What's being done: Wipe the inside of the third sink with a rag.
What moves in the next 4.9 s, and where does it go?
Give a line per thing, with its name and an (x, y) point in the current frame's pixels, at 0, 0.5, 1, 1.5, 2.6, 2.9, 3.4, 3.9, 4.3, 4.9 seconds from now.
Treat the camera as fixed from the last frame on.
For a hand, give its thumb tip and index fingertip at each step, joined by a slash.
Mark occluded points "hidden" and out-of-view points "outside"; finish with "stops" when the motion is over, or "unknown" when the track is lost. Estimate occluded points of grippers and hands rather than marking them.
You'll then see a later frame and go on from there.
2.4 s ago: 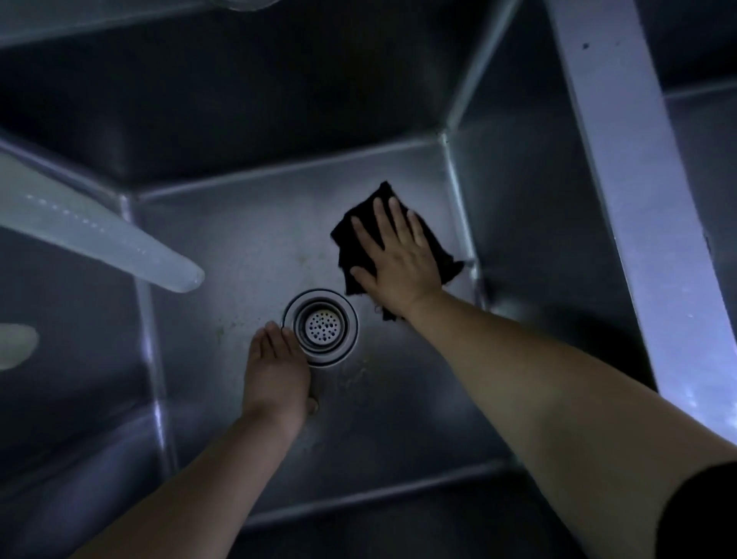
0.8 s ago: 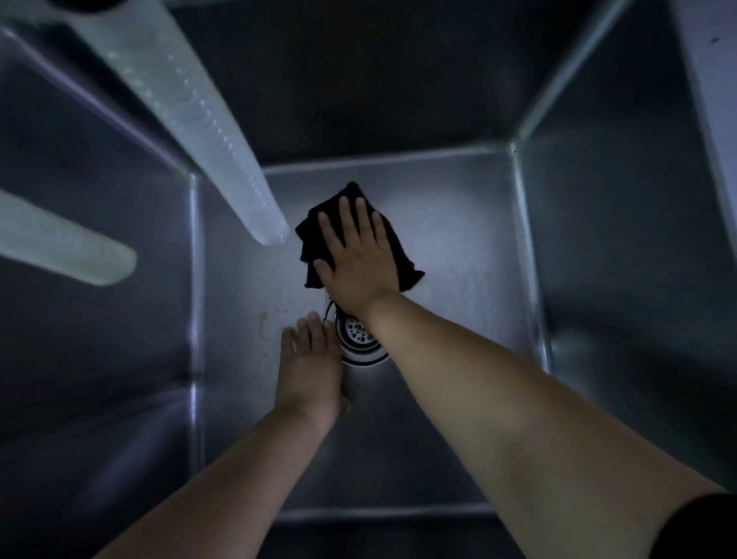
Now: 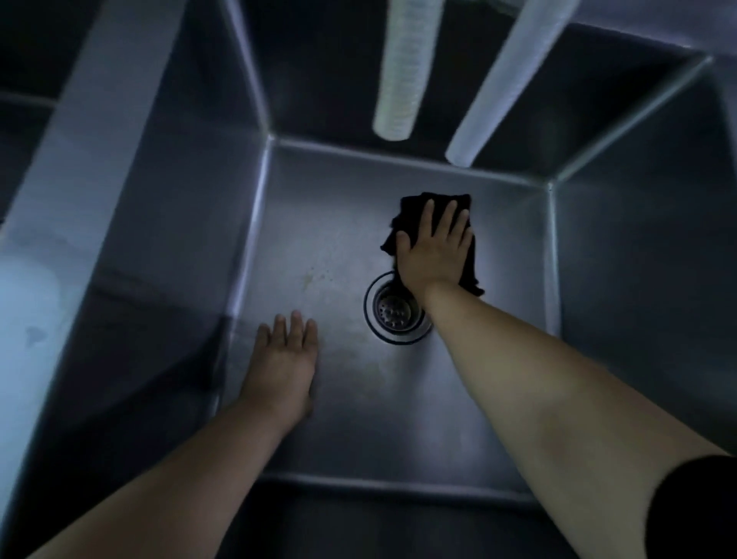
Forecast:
dark brown rag: (434, 240) (325, 239) (490, 208) (371, 182) (464, 247) (350, 232) (277, 370) (334, 352) (339, 273) (333, 438)
left hand: (303, 392)/(309, 315) (304, 389)/(305, 312) (301, 373)/(302, 308) (294, 339)/(299, 306) (322, 377)/(297, 320) (275, 451)/(258, 378) (254, 478)/(241, 405) (261, 487)/(260, 446) (253, 466)/(256, 431) (255, 447)/(259, 373)
right hand: (402, 235)/(433, 204) (306, 255)/(303, 212) (472, 201)/(503, 178) (331, 167)/(384, 160) (436, 246)/(467, 216) (311, 240)/(324, 197) (253, 412)/(232, 359) (331, 372)/(297, 338) (312, 302)/(315, 254) (341, 477)/(307, 447)

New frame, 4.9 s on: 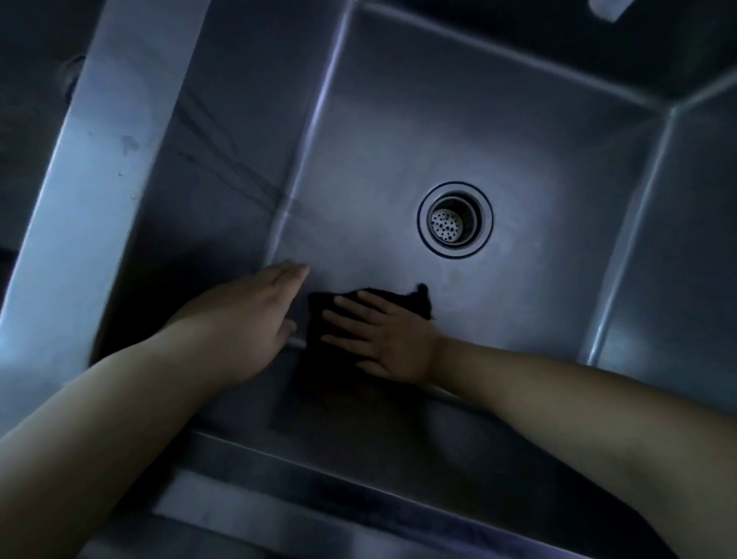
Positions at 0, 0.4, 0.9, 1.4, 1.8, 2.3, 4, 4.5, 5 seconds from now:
dark brown rag: (365, 327) (465, 323) (437, 165) (491, 271) (404, 312) (528, 260) (575, 310) (567, 186) (460, 250)
left hand: (302, 309)/(313, 246) (363, 276)/(376, 230) (348, 282)/(345, 261) (352, 279)/(340, 277) (345, 286)/(341, 271) (353, 288)/(354, 269) (351, 295)/(364, 265) (363, 272)/(374, 239) (356, 263)/(364, 234)
right hand: (366, 360)/(340, 329) (441, 342)/(419, 300) (415, 183)/(428, 137) (458, 287)/(484, 242) (394, 344)/(381, 296) (508, 282)/(514, 230) (570, 292)/(588, 347) (541, 176)/(595, 161) (433, 240)/(452, 227)

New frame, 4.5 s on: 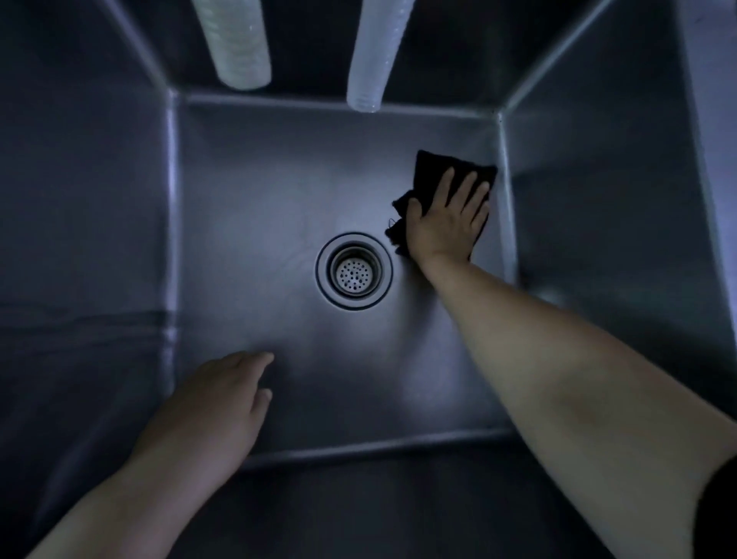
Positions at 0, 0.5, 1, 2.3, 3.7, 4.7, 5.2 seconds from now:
dark brown rag: (442, 203) (370, 295) (367, 294) (372, 291) (378, 275) (267, 271) (289, 208)
left hand: (269, 371)/(271, 328) (257, 365)/(260, 326) (258, 364)/(261, 331) (260, 369)/(268, 347) (327, 304)/(336, 257) (181, 272)/(163, 220) (179, 296)/(180, 249)
right hand: (416, 202)/(457, 174) (340, 297)/(355, 276) (344, 286)/(353, 289) (347, 288)/(353, 283) (375, 260)/(370, 252) (258, 316)/(230, 274) (260, 242)/(254, 193)

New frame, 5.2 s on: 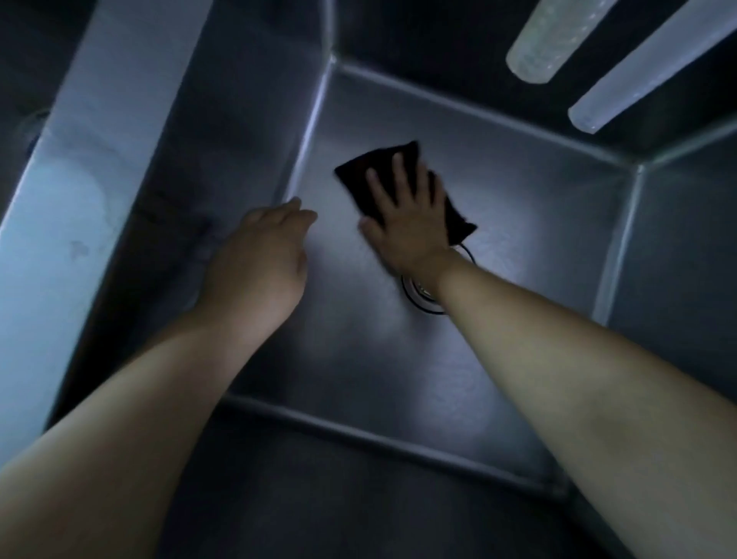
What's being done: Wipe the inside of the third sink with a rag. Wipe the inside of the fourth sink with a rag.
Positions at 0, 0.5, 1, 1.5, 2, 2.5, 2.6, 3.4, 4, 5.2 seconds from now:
dark brown rag: (400, 198) (415, 377) (554, 277) (477, 382) (309, 417) hidden hidden hidden hidden outside
left hand: (293, 248)/(307, 206) (313, 258)/(333, 222) (330, 262)/(354, 223) (290, 304)/(337, 254) (69, 472)/(150, 411) unknown
right hand: (362, 221)/(372, 175) (418, 406)/(392, 370) (519, 286)/(551, 249) (453, 413)/(462, 380) (307, 411)/(317, 382) unknown

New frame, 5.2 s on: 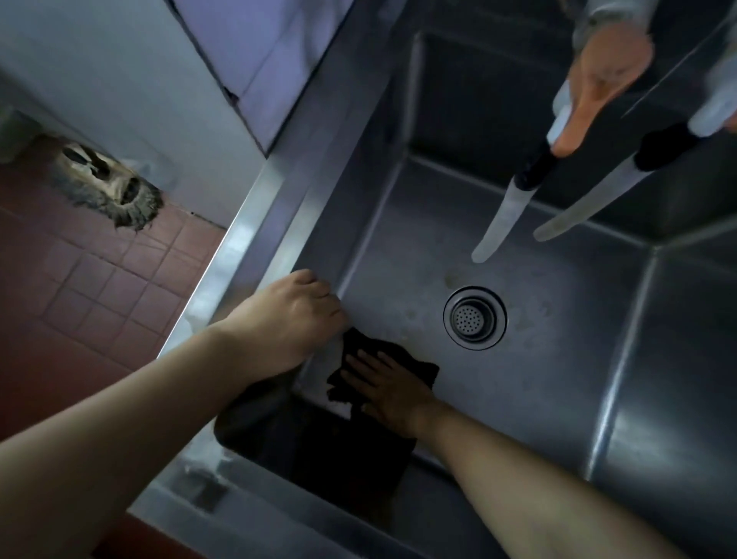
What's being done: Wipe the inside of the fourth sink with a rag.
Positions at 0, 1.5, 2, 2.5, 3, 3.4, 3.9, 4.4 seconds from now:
dark brown rag: (380, 376) (386, 286) (427, 197) (440, 268) (441, 217) (547, 255) (579, 317) (444, 262)
left hand: (317, 329)/(319, 335) (330, 314)/(325, 326) (365, 327)/(372, 294) (362, 334)/(371, 299) (364, 327)/(372, 300) (365, 337)/(374, 299) (363, 343)/(373, 300) (362, 343)/(376, 302)
right hand: (362, 397)/(344, 364) (365, 297)/(355, 266) (404, 201)/(405, 169) (416, 278)/(425, 245) (420, 220)/(426, 189) (519, 246)/(533, 214) (555, 299)/(596, 288) (417, 264)/(439, 234)

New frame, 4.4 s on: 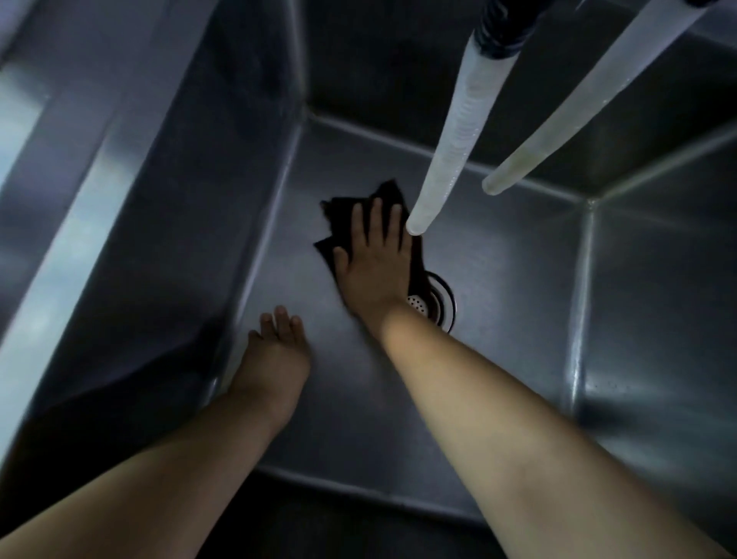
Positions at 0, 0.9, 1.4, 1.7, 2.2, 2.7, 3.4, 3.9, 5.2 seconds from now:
dark brown rag: (373, 244) (517, 352) (374, 405) (451, 404) (428, 429) (399, 462) (402, 525) outside (435, 321)
left hand: (280, 367)/(292, 308) (286, 386)/(292, 313) (286, 398)/(293, 314) (286, 398)/(293, 314) (287, 406)/(291, 313) (284, 362)/(285, 335) (227, 411)/(253, 374) (228, 406)/(245, 382) (357, 380)/(352, 362)
right hand: (340, 251)/(363, 209) (480, 354)/(512, 321) (354, 449)/(352, 384) (443, 424)/(434, 363) (408, 474)/(400, 409) (408, 487)/(378, 464) (393, 544)/(375, 528) outside/(351, 542) (399, 335)/(418, 305)

